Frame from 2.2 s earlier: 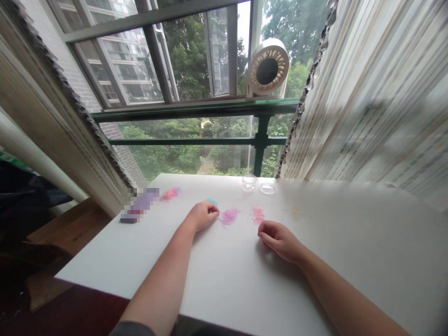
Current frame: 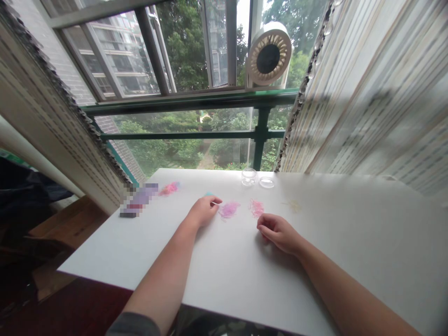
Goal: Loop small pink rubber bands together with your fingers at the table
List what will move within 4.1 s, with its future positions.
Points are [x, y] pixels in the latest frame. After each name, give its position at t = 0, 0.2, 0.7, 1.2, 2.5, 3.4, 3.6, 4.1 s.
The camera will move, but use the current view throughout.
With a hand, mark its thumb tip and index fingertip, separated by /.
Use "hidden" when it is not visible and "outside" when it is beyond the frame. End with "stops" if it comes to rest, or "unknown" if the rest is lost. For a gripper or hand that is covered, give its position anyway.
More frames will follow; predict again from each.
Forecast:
small pink rubber band: hidden hidden hidden hidden [172, 196] [198, 202] [234, 208] [255, 226]
left hand: [217, 207]/[222, 203] [216, 206]/[221, 203] [209, 199]/[215, 195] [168, 206]/[165, 199] [171, 200]/[172, 198] [197, 202]/[198, 205] [233, 209]/[232, 214] [253, 231]/[251, 234]

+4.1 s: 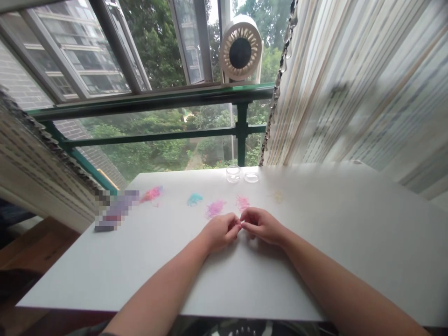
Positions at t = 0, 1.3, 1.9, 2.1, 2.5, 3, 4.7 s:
small pink rubber band: [241, 223] [239, 223] [209, 210] [210, 210] [212, 210] hidden hidden
left hand: [239, 228]/[238, 231] [239, 225]/[238, 228] [208, 211]/[209, 212] [209, 211]/[209, 213] [210, 212]/[211, 213] [206, 210]/[209, 208] [169, 198]/[168, 194]

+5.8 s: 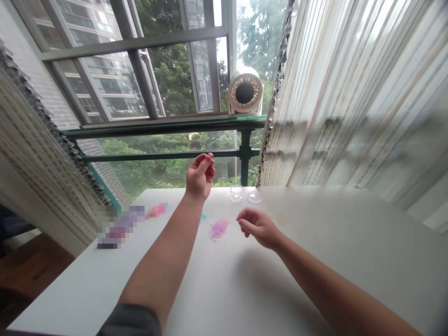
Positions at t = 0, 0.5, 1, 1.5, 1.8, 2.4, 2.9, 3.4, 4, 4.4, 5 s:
small pink rubber band: [211, 156] [248, 219] [244, 230] [243, 232] [243, 233] [244, 233] [243, 236] [243, 237] [245, 239] [245, 237] [243, 235]
left hand: [212, 158]/[209, 156] [247, 219]/[246, 218] [245, 231]/[241, 230] [240, 233]/[240, 232] [241, 235]/[241, 234] [241, 235]/[240, 235] [241, 238]/[241, 239] [242, 240]/[243, 239] [243, 241]/[243, 241] [242, 239]/[242, 239] [239, 237]/[239, 237]
right hand: [238, 222]/[239, 223] [247, 229]/[249, 224] [245, 234]/[247, 235] [247, 234]/[249, 236] [246, 234]/[248, 236] [246, 235]/[249, 237] [245, 237]/[247, 239] [245, 240]/[247, 243] [247, 241]/[249, 243] [247, 239]/[249, 241] [248, 236]/[249, 240]

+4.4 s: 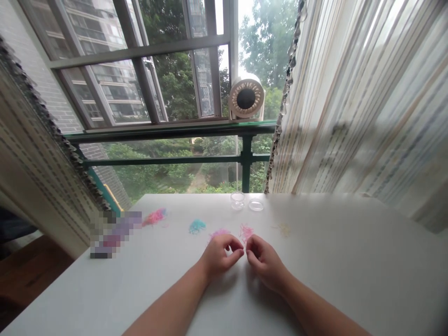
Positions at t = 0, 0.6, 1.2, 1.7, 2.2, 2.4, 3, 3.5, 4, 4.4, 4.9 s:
small pink rubber band: [245, 250] [243, 247] [243, 249] [244, 250] [244, 252] [244, 254] [244, 252] [244, 252] [233, 243] [224, 236] [220, 233]
left hand: [242, 252]/[242, 251] [239, 250]/[239, 250] [239, 250]/[239, 250] [240, 253]/[241, 252] [240, 257]/[243, 254] [241, 257]/[243, 255] [240, 255]/[242, 252] [240, 255]/[241, 253] [231, 245]/[232, 243] [223, 237]/[224, 237] [217, 234]/[218, 234]

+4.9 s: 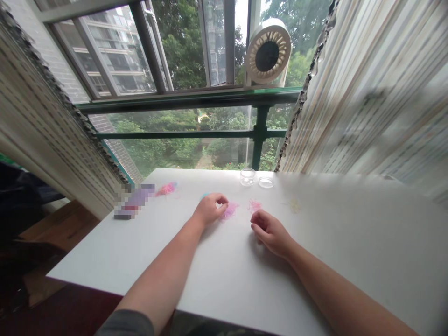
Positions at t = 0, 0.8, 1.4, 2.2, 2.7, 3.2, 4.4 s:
small pink rubber band: hidden hidden hidden [185, 194] [258, 207] [250, 215] [251, 214]
left hand: [225, 206]/[227, 206] [207, 195]/[209, 193] [172, 201]/[168, 195] [184, 196]/[184, 196] [253, 211]/[257, 211] [248, 216]/[249, 214] [248, 216]/[249, 213]
right hand: [252, 226]/[254, 227] [252, 228]/[254, 228] [252, 227]/[253, 229] [252, 227]/[253, 230] [251, 226]/[252, 225] [253, 223]/[251, 217] [254, 218]/[256, 221]

